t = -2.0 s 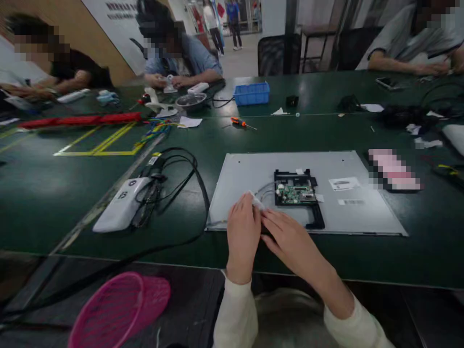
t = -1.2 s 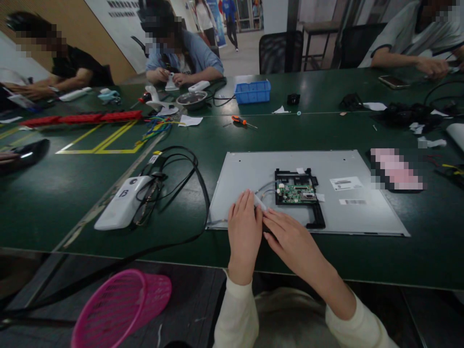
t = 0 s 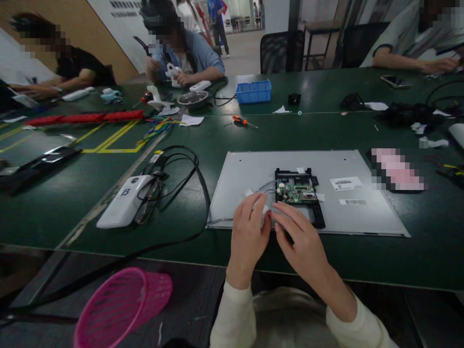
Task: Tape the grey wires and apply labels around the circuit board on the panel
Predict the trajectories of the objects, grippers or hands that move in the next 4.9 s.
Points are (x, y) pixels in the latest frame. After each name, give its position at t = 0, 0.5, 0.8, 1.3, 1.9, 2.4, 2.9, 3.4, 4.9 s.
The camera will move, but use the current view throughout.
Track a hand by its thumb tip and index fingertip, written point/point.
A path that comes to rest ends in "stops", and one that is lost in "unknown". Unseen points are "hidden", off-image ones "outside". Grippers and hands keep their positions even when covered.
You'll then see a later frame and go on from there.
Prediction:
long white tape strip: (258, 202) (254, 196) (243, 193) (244, 192) (243, 191) (243, 191) (243, 191) (243, 191) hidden
small white tape piece: (320, 197) (320, 197) (320, 197) (320, 196) (320, 196) (332, 194) (334, 195) (333, 182) (331, 194)
small white tape piece: (301, 170) (301, 170) (301, 170) (301, 170) (301, 170) (301, 170) (301, 170) (301, 170) (316, 172)
left hand: (266, 214)/(268, 197) (263, 216)/(269, 211) (247, 207)/(251, 202) (244, 209)/(246, 199) (253, 208)/(257, 198) (258, 210)/(263, 200) (297, 213)/(299, 195) (300, 214)/(300, 193) (259, 198)/(257, 180)
right hand: (281, 228)/(269, 215) (283, 227)/(270, 216) (283, 227)/(270, 215) (315, 214)/(306, 197) (326, 202)/(321, 193) (336, 197)/(330, 192) (343, 197)/(331, 190) (323, 179)/(316, 171) (325, 175)/(315, 170)

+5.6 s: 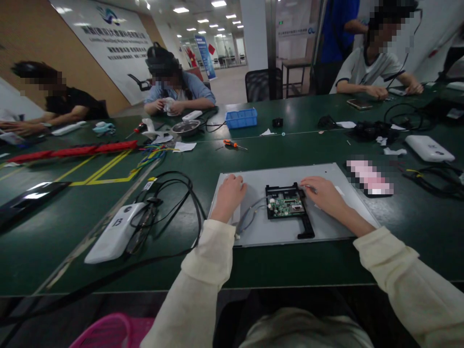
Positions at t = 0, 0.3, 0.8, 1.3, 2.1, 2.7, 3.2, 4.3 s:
long white tape strip: (236, 213) (237, 209) (237, 210) (237, 210) (238, 203) (239, 197) stops
left hand: (244, 185)/(243, 184) (245, 190)/(246, 187) (240, 197)/(247, 193) (238, 202)/(239, 199) (257, 185)/(263, 178) (277, 198)/(282, 187) stops
right hand: (308, 189)/(299, 188) (310, 188)/(301, 186) (315, 183)/(306, 182) (312, 186)/(304, 184) (311, 185)/(303, 175) (308, 189)/(304, 185) (307, 190)/(304, 186) (294, 184)/(290, 185)

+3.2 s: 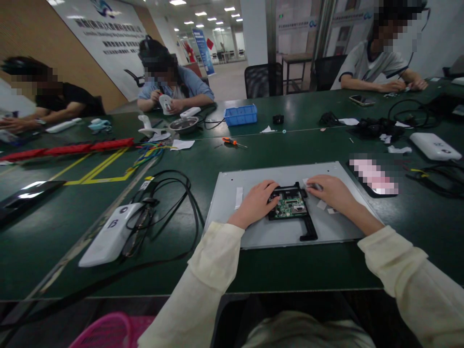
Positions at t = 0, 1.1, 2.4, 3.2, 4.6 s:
small white tape piece: (322, 205) hidden (322, 204) (310, 204) (310, 207)
small white tape piece: (306, 182) hidden (289, 184) stops
left hand: (279, 198)/(281, 188) (279, 198)/(281, 189) (279, 197)/(281, 188) (279, 197)/(285, 185) (247, 189)/(246, 182)
right hand: (309, 189)/(306, 185) (296, 183)/(291, 184) (327, 203)/(320, 197) (309, 205)/(307, 204) (306, 197)/(304, 198)

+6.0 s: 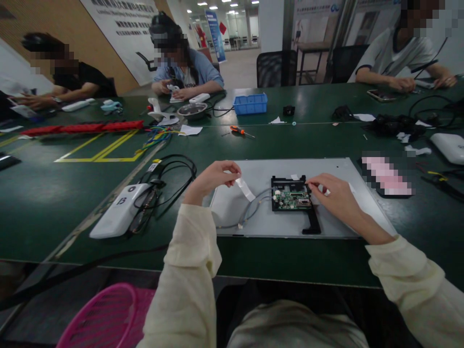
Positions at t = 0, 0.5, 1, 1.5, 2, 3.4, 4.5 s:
long white tape strip: (245, 189) (252, 209) (248, 210) (253, 214) stops
left hand: (242, 177)/(241, 177) (246, 201)/(245, 194) (247, 205)/(244, 200) (259, 213)/(258, 209) (256, 217)/(253, 211) stops
right hand: (313, 187)/(307, 187) (300, 196)/(289, 189) (266, 242)/(256, 225) (264, 239)/(256, 225) (265, 236)/(258, 227) (265, 232)/(259, 229) (266, 230)/(259, 228)

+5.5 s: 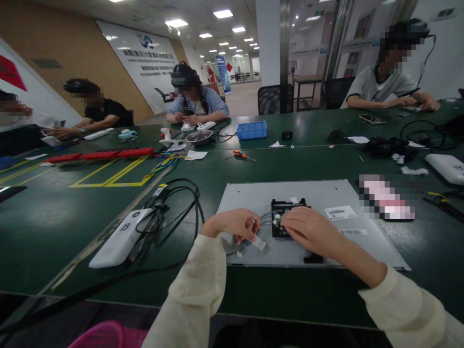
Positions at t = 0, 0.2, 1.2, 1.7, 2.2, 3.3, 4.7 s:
long white tape strip: (257, 242) (258, 242) (255, 237) (258, 215) (237, 195) stops
small white tape piece: (315, 225) (315, 225) (316, 220) (324, 211) (330, 203) (337, 206) (337, 206)
green circuit board in black frame: (284, 220) (284, 220) (284, 220) (284, 220) (284, 220) (297, 223) (296, 223)
left hand: (256, 245)/(255, 236) (255, 244)/(253, 239) (252, 243)/(256, 231) (256, 220)/(250, 221) (240, 198)/(234, 193) (290, 221)/(294, 213) (289, 230)/(289, 201)
right hand: (289, 231)/(281, 229) (309, 213)/(304, 215) (324, 225)/(321, 225) (326, 214)/(323, 217) (333, 205)/(328, 200) (291, 203)/(285, 204) (305, 242)/(292, 207)

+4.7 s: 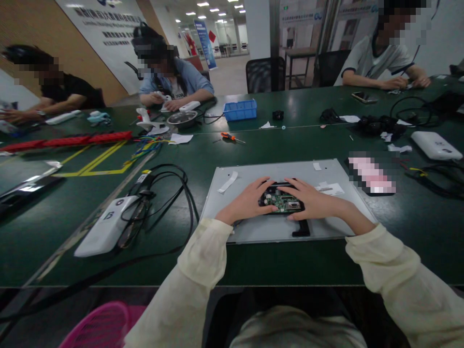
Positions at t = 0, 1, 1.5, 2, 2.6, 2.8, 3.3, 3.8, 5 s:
long white tape strip: (228, 182) (228, 182) (228, 182) (228, 182) (228, 182) (238, 175) (236, 178) (233, 180) (254, 206)
left hand: (277, 210)/(277, 182) (268, 214)/(268, 175) (268, 215)/(269, 176) (267, 216)/(269, 177) (268, 211)/(269, 175) (244, 174)/(247, 167) (234, 181)/(242, 170) (233, 178)/(240, 177) (252, 189)/(253, 190)

